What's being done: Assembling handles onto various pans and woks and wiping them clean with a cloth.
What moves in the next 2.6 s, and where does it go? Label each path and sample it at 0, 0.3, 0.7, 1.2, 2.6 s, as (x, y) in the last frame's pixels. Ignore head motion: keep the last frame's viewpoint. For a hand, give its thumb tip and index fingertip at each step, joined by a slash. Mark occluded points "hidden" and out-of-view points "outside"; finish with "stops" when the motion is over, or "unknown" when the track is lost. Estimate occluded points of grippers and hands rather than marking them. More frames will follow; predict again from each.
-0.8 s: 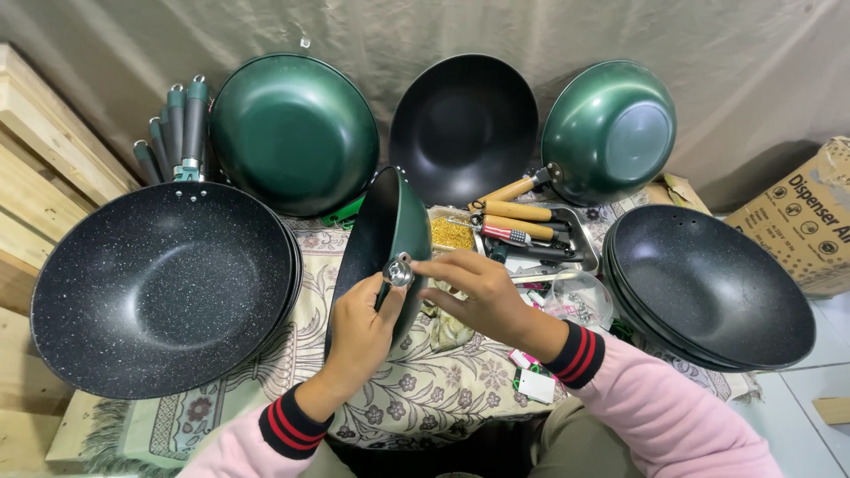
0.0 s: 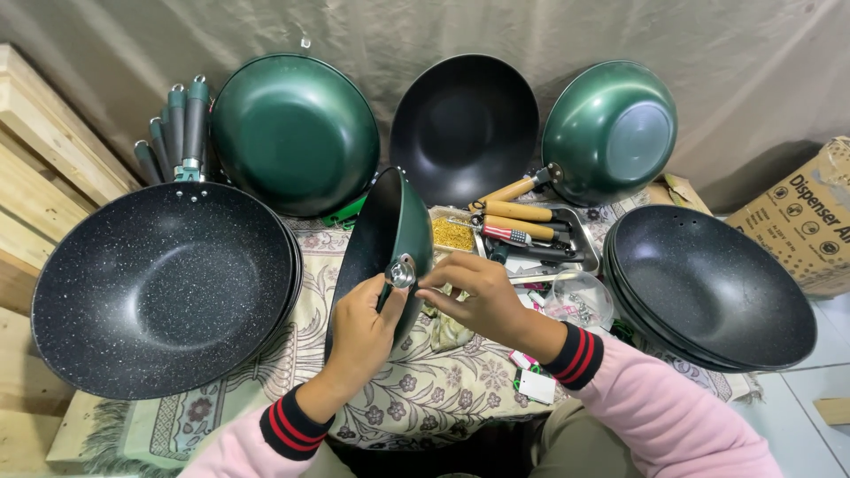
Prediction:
left hand: (401, 275)/(395, 314) (406, 279)/(403, 314) (406, 276)/(407, 311) (409, 279)/(404, 314) (405, 288)/(417, 301)

